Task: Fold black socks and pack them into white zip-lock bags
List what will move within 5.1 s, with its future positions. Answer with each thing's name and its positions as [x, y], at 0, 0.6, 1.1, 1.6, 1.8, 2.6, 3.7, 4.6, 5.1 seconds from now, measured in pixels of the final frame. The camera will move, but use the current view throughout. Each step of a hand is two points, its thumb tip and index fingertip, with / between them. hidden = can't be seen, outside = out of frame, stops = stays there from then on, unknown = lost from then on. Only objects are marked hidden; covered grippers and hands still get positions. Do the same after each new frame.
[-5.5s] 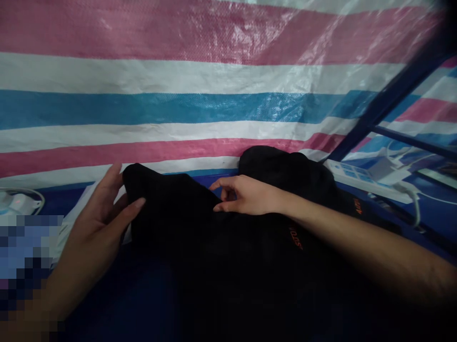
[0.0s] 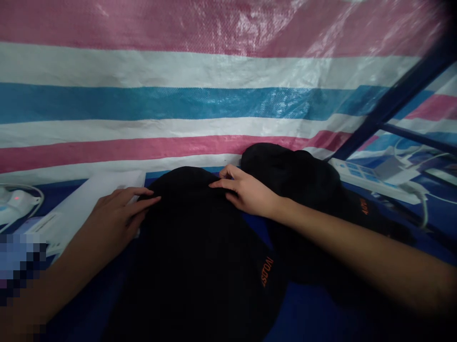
black sock with orange lettering: [196, 255] [205, 242] [205, 243] [207, 241] [210, 238] [194, 233] [201, 255] stops
left hand: [144, 208]/[160, 198] [187, 279]/[211, 240] [179, 330]/[208, 246] [187, 324]/[209, 255] [208, 275]/[228, 256] [266, 263]/[259, 271] unknown
right hand: [228, 193]/[208, 187] [234, 187]/[222, 181] [234, 186]/[219, 175] [234, 188]/[218, 175] [230, 183]/[224, 162] [224, 182]/[227, 163] [205, 210]/[190, 185] [218, 197]/[182, 174] [216, 195]/[205, 186]

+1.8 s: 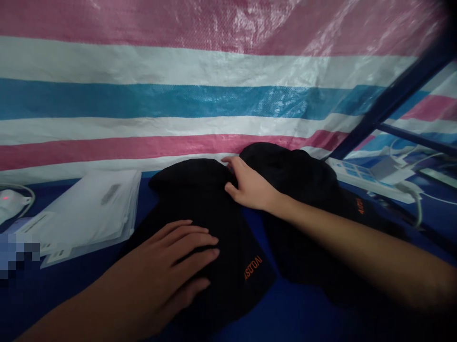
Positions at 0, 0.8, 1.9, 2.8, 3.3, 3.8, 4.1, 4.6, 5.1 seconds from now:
black sock with orange lettering: [206, 237] [189, 233] [195, 255] [193, 255] [195, 252] [189, 238] [188, 241] stops
left hand: [202, 276]/[224, 256] [261, 263]/[254, 270] unknown
right hand: [226, 182]/[220, 161] [221, 181]/[223, 162] [200, 209]/[185, 184] [214, 197]/[177, 173] [211, 194]/[201, 186] [233, 171]/[217, 174] [210, 195]/[196, 182] [208, 211]/[191, 191] [209, 191]/[202, 179]

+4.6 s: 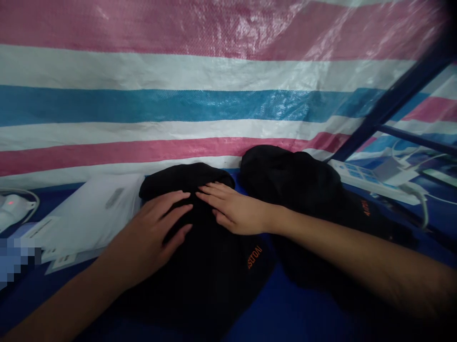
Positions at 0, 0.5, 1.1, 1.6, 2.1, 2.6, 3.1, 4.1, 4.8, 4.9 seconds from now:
black sock with orange lettering: [196, 247] [196, 247] [192, 245] [191, 260] [194, 259] [196, 265] [197, 247] [196, 229] [195, 218] [194, 218]
left hand: [185, 224]/[192, 202] [184, 223]/[171, 192] [151, 198]/[153, 199] [129, 230]/[154, 221] [195, 204]/[195, 182] [195, 217]/[183, 187] [178, 341]/[189, 328] [131, 275]/[153, 247] [172, 270]/[184, 247] [172, 266]/[181, 246]
right hand: [213, 214]/[195, 194] [213, 194]/[207, 182] [236, 178]/[237, 174] [241, 208]/[241, 214] [216, 206]/[204, 185] [217, 220]/[207, 188] outside/[239, 320] [249, 248]/[237, 250] [221, 262]/[211, 239] [222, 254]/[211, 238]

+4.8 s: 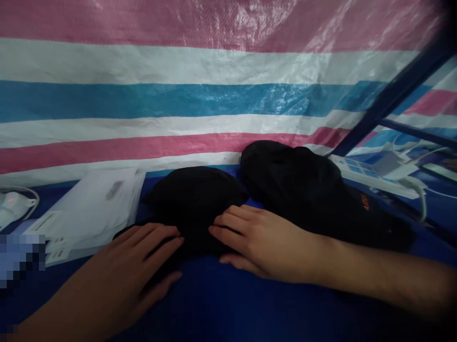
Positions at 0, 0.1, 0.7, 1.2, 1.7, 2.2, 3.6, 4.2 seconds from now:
black sock with orange lettering: [194, 214] [193, 214] [195, 221] [193, 219] [196, 236] [197, 231] [202, 244] [198, 237]
left hand: [172, 265]/[184, 242] [172, 261]/[181, 241] [163, 250]/[168, 246] [165, 264]/[176, 251] [159, 256]/[172, 249] [168, 279]/[181, 257] [174, 283]/[201, 256] [183, 257]/[192, 222]
right hand: [221, 256]/[211, 234] [222, 248]/[211, 233] [228, 234]/[223, 239] [227, 240]/[218, 238] [226, 246]/[222, 251] [224, 255]/[215, 248] [216, 247]/[217, 250] [213, 251]/[208, 221]

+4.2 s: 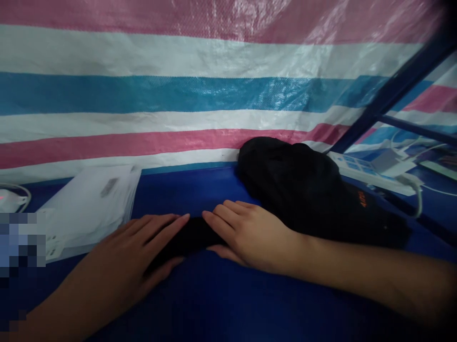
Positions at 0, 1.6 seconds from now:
black sock with orange lettering: [194, 235] [227, 184]
right hand: [210, 248]/[205, 218] [225, 200]/[221, 202]

